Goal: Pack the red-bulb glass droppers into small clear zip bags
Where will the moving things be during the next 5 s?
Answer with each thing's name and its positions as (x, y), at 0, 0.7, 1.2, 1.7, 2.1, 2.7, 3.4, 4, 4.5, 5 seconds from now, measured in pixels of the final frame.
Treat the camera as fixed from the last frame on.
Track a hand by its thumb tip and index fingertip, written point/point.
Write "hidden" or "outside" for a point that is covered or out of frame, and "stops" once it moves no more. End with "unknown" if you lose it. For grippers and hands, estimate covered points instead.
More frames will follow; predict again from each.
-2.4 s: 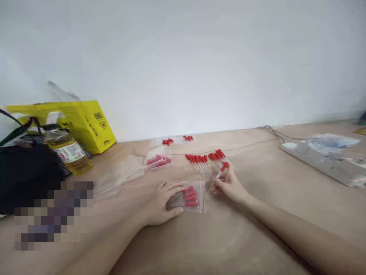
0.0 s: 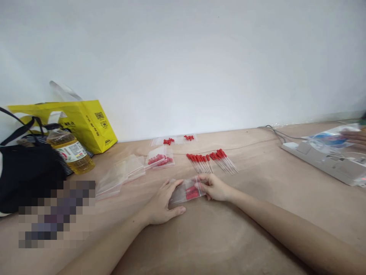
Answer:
small clear zip bag: (187, 191) (188, 191) (188, 192) (185, 192) (183, 184) (182, 177) (183, 175) (181, 176) (181, 176) (186, 175)
left hand: (184, 209)/(184, 182) (182, 209)/(182, 181) (182, 208)/(182, 180) (173, 201)/(182, 180) (172, 188)/(176, 183) (177, 193)/(179, 195) (174, 188)/(177, 191) (178, 188)/(181, 189) (180, 189)/(182, 191) (160, 178)/(161, 181)
right hand: (195, 186)/(190, 187) (194, 183)/(194, 184) (193, 186)/(194, 193) (211, 182)/(201, 176) (203, 188)/(199, 185) (200, 182)/(202, 182) (197, 183)/(197, 184) (190, 187)/(190, 186) (189, 189)/(190, 190) (200, 180)/(199, 182)

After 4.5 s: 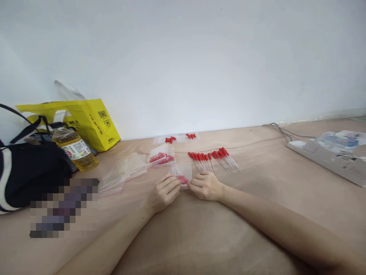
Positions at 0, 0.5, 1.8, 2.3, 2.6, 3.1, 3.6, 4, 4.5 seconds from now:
small clear zip bag: (181, 175) (187, 174) (172, 155) stops
small clear zip bag: hidden hidden hidden (111, 181) (111, 181) (181, 198) (187, 197) stops
left hand: (180, 187)/(183, 190) (160, 177)/(162, 179) (167, 154)/(166, 153) (135, 172)/(128, 165) (121, 177)/(119, 185) (192, 180)/(191, 185) (198, 215)/(194, 179) (198, 215)/(193, 178) (194, 209)/(191, 176)
right hand: (190, 188)/(191, 189) (201, 179)/(200, 181) (196, 191)/(195, 191) (201, 176)/(201, 177) (201, 177)/(201, 178) (202, 177)/(201, 177) (210, 193)/(209, 195) (210, 220)/(200, 207) (212, 224)/(195, 204)

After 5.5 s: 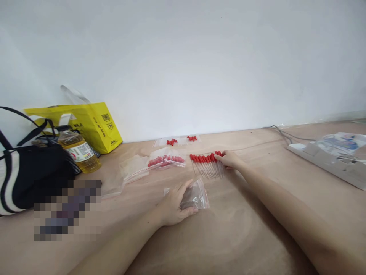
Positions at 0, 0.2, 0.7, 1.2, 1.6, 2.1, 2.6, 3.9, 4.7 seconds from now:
red-bulb glass dropper: (225, 163) (224, 162) (222, 163) (220, 174) (215, 180) (196, 194) (192, 201) stops
red-bulb glass dropper: hidden hidden hidden hidden hidden hidden (222, 163) (223, 166) (221, 180)
left hand: (195, 210)/(194, 181) (195, 210)/(194, 180) (195, 211)/(195, 180) (195, 211)/(195, 180) (195, 210)/(194, 180) (195, 210)/(193, 180) (185, 217)/(186, 182) (181, 215)/(186, 190) (182, 213)/(186, 187)
right hand: (214, 156)/(219, 160) (214, 155)/(219, 156) (218, 149)/(220, 152) (227, 156)/(228, 160) (224, 162)/(225, 166) (205, 187)/(207, 183) (203, 195)/(204, 192) (217, 157)/(220, 158) (227, 166)/(228, 168)

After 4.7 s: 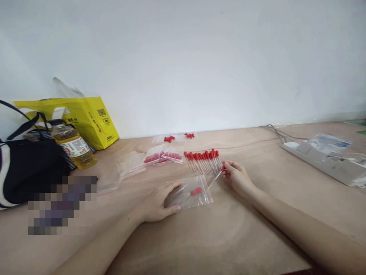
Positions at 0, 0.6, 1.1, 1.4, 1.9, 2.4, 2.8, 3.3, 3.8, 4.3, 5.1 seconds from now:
red-bulb glass dropper: (217, 176) (195, 194) (189, 191) (189, 191) (189, 191) (189, 191) (188, 190) (187, 189) (188, 192) (188, 191) hidden
red-bulb glass dropper: hidden (220, 161) (220, 161) (220, 161) (217, 158) (220, 176) (225, 171) (211, 174) (209, 178) (197, 183) (187, 188)
right hand: (223, 162)/(224, 165) (208, 193)/(206, 192) (202, 192)/(207, 192) (216, 152)/(217, 154) (213, 145)/(216, 149) (226, 158)/(227, 164) (232, 155)/(233, 162) (219, 164)/(222, 168) (216, 165)/(220, 169) (204, 175)/(207, 174) (200, 184)/(193, 180)

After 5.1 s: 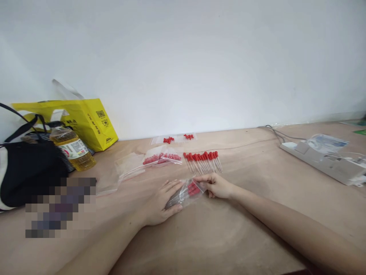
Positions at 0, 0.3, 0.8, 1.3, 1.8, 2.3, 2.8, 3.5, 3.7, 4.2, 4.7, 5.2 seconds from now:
red-bulb glass dropper: (218, 161) (218, 161) (213, 160) (211, 160) (208, 180) (191, 194) (188, 197) (187, 198) (186, 198) (185, 196) hidden hidden
right hand: (199, 185)/(193, 181) (210, 157)/(210, 157) (206, 155)/(207, 152) (211, 149)/(208, 148) (214, 170)/(215, 169) (203, 191)/(206, 189) (200, 195)/(203, 196) (201, 200)/(201, 193) (200, 196)/(199, 196) (199, 190)/(202, 191) (211, 153)/(216, 155) (214, 150)/(217, 154)

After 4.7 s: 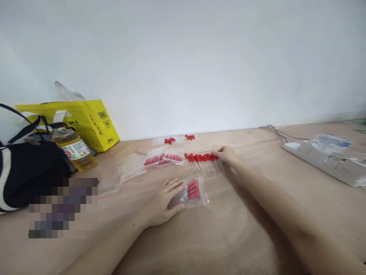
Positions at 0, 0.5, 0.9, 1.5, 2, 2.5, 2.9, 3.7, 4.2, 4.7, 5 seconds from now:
small clear zip bag: (188, 193) (188, 194) (188, 193) (188, 193) (188, 193) (185, 193) (184, 187) (179, 184) (179, 182) (180, 178) (178, 178)
red-bulb glass dropper: (220, 163) (218, 163) (212, 181) (196, 197) (190, 200) (184, 200) hidden hidden hidden hidden hidden
left hand: (184, 205)/(187, 185) (184, 206)/(187, 185) (184, 205)/(187, 184) (184, 205)/(187, 184) (184, 206)/(187, 185) (180, 203)/(185, 184) (174, 193)/(180, 182) (177, 199)/(183, 197) (176, 196)/(180, 199) (175, 191)/(179, 193) (184, 190)/(188, 190)
right hand: (213, 154)/(217, 155) (216, 150)/(218, 155) (218, 165)/(222, 169) (208, 197)/(204, 194) (201, 199)/(199, 196) (197, 199)/(197, 198) (208, 187)/(201, 186) (197, 182)/(202, 185) (196, 184)/(200, 187) (197, 182)/(199, 186) (192, 187)/(195, 190)

